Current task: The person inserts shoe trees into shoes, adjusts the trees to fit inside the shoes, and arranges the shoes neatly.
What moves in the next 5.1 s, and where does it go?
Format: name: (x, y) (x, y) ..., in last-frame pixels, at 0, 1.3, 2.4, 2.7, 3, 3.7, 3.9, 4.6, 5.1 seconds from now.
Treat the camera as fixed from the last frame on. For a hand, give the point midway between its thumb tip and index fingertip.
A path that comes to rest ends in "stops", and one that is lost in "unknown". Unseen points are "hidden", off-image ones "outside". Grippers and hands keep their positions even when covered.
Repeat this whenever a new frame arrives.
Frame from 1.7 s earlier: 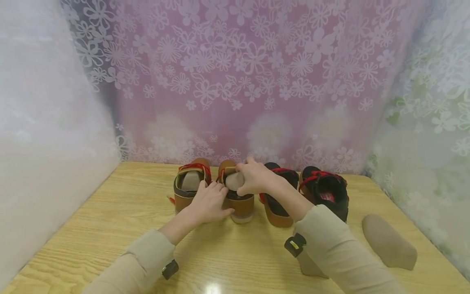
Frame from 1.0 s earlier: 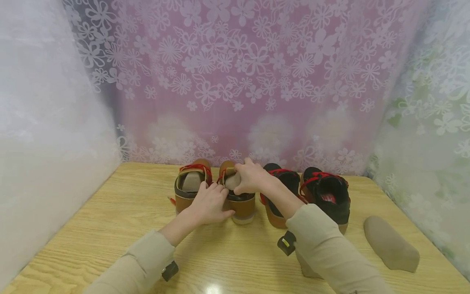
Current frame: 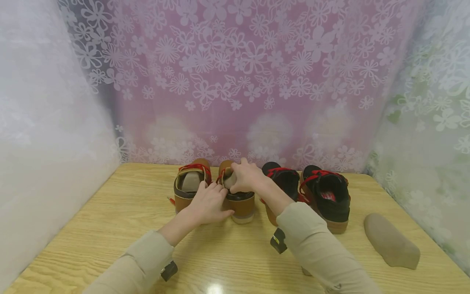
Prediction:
right hand: (235, 179) (237, 177) (236, 178) (238, 177) (242, 175) stops

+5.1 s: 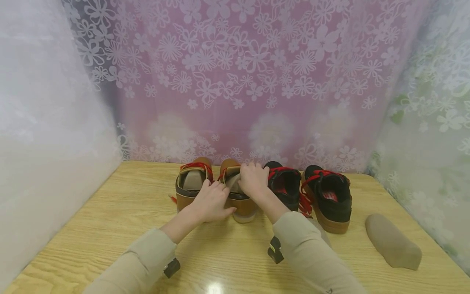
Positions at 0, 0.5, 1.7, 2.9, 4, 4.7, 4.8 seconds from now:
left hand: (235, 204) (234, 204) (235, 203) (239, 200) (252, 200) (267, 200) (271, 202)
right hand: (247, 176) (248, 177) (247, 177) (248, 175) (270, 176) (290, 180) (295, 181)

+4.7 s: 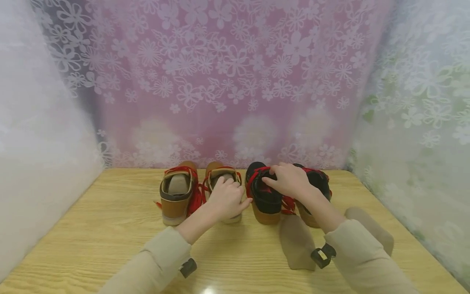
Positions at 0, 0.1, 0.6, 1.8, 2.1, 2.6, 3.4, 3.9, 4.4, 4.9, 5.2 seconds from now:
beige shoe tree: (297, 243) (297, 243) (297, 243) (293, 238) (289, 236) (291, 236) (294, 233) (296, 226) (304, 214) (306, 194) (303, 183)
left hand: (251, 199) (254, 200) (265, 200) stops
right hand: (271, 178) (277, 179) (292, 191) (297, 245) (297, 251) (297, 254) (310, 246) (314, 230) (321, 219) (322, 197) (320, 186)

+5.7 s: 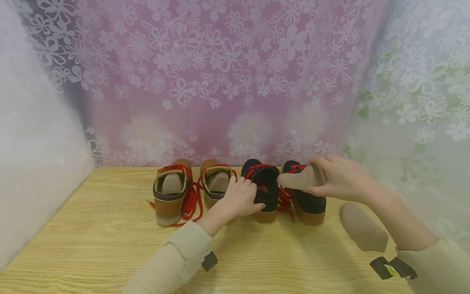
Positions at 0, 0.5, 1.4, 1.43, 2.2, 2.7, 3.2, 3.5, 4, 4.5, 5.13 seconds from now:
beige shoe tree: (302, 178) (296, 175) (281, 173) (280, 173) (273, 173) (270, 171) (267, 171) (266, 170) (265, 170) (262, 170) (261, 173)
right hand: (311, 177) (304, 172) (286, 167) (285, 168) (279, 167) (276, 165) (271, 165) (270, 165) (269, 166) (265, 168) (264, 170)

